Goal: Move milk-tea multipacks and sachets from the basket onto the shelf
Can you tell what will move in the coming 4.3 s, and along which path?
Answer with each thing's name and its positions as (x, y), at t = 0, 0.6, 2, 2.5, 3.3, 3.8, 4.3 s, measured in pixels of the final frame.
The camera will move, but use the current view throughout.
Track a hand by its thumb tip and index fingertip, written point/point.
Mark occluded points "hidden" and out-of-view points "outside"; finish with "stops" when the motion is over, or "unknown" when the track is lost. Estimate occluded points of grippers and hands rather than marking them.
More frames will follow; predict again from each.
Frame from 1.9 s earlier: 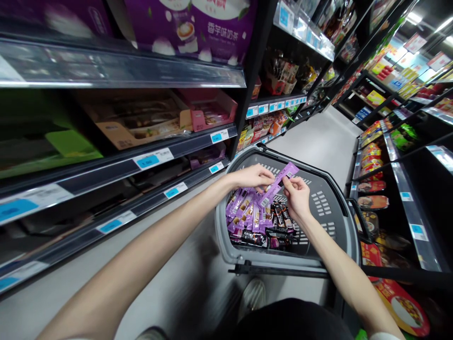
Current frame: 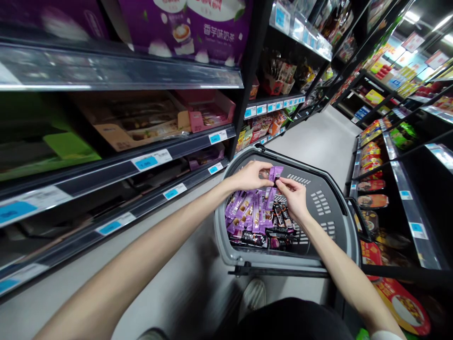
purple milk-tea sachet: (272, 185) (265, 185) (293, 173) (291, 174) (288, 168) (271, 165) (200, 174)
left hand: (273, 184)/(268, 179) (278, 173)/(271, 180) (268, 187)/(282, 176) (270, 185)/(279, 174) (273, 190)/(274, 183) (253, 156)/(259, 156) (190, 163)/(198, 166)
right hand: (276, 181)/(278, 179) (270, 186)/(274, 184) (302, 171)/(304, 173) (288, 175)/(290, 172) (283, 177)/(280, 175) (281, 179)/(276, 182) (278, 183)/(273, 186)

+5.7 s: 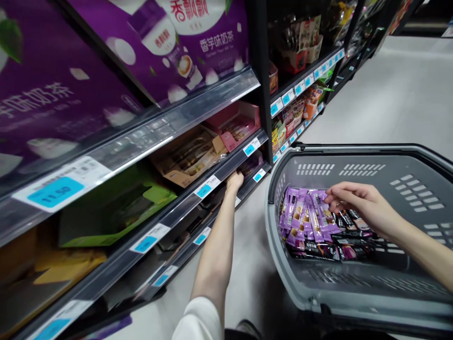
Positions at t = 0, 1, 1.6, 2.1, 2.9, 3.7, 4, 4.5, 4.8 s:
purple milk-tea sachet: hidden hidden hidden (315, 191) (310, 171) (307, 180) stops
left hand: (244, 170)/(240, 168) (313, 168)/(317, 167) (312, 188)/(316, 191) (309, 177)/(302, 171) (316, 170)/(303, 160) (318, 169)/(309, 164) (317, 164)/(309, 165) (308, 153)/(307, 163) (309, 153)/(307, 162)
right hand: (332, 190)/(327, 196) (308, 244)/(295, 224) (299, 230)/(298, 219) (322, 192)/(324, 191) (308, 210)/(309, 200) (309, 206)/(306, 199) (309, 206)/(307, 203) (309, 204)/(307, 201) (310, 203)/(306, 199)

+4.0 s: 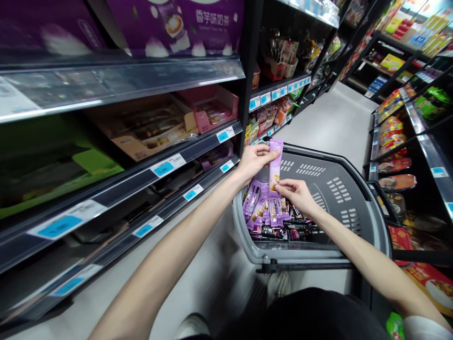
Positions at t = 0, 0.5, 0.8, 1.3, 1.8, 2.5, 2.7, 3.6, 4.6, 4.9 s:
purple milk-tea sachet: (275, 168) (274, 168) (274, 167) (274, 168) (274, 168) (270, 166) (264, 161) (272, 161) (292, 171) (306, 160)
left hand: (284, 153)/(278, 155) (279, 144)/(276, 153) (280, 143)/(276, 152) (281, 144)/(276, 153) (280, 144)/(275, 151) (276, 143)/(271, 148) (277, 144)/(273, 145) (268, 133)/(285, 143) (291, 168)/(288, 178) (283, 160)/(282, 155)
right hand: (274, 187)/(272, 187) (274, 186)/(272, 185) (275, 186)/(271, 184) (274, 185)/(271, 185) (274, 185)/(271, 186) (272, 190)/(268, 183) (269, 198)/(262, 186) (266, 197)/(270, 193) (284, 176)/(283, 184) (312, 158)/(310, 169)

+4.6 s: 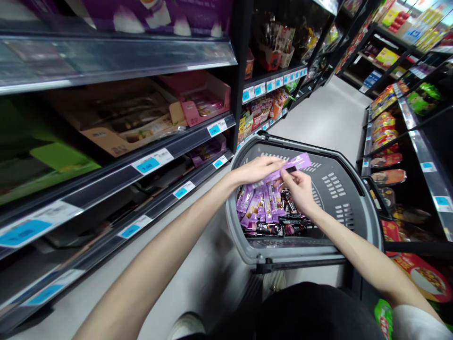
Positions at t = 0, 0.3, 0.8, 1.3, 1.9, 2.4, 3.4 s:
purple milk-tea sachet: (287, 167) (302, 156) (301, 155) (303, 157) (303, 164) (305, 163) (297, 167)
left hand: (287, 164)/(283, 175) (278, 156)/(277, 150) (276, 152)/(276, 145) (278, 150)/(278, 148) (280, 162)/(282, 158) (282, 161)/(283, 160) (269, 182)/(269, 178)
right hand: (279, 172)/(278, 180) (309, 154)/(306, 165) (302, 158)/(303, 168) (304, 157)/(300, 166) (291, 163)/(285, 166) (293, 164)/(289, 164) (275, 181)/(278, 177)

